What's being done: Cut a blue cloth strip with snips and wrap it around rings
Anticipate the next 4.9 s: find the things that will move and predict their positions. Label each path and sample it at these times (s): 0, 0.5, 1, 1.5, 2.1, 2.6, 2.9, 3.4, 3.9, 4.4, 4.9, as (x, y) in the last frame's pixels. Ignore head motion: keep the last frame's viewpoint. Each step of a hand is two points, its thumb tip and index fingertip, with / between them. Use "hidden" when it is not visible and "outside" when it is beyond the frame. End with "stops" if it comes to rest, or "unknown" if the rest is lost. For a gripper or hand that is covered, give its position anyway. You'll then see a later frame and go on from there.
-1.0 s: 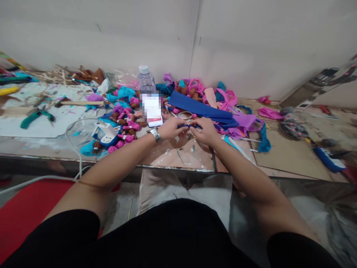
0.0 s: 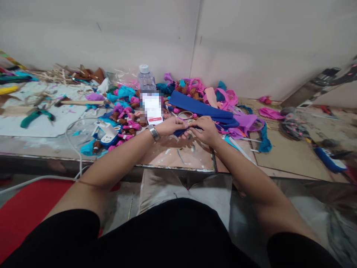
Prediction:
small blue cloth strip: (186, 130) (190, 126) (189, 126) (188, 126) (188, 126) (188, 127) (188, 126) (188, 126) (189, 129) (191, 127) (193, 125)

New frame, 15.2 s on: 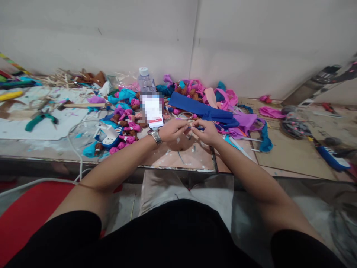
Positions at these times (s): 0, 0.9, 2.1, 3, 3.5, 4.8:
left hand: (189, 127)/(188, 133) (187, 124)/(184, 128) (190, 128)/(187, 132) (191, 125)/(191, 124) stops

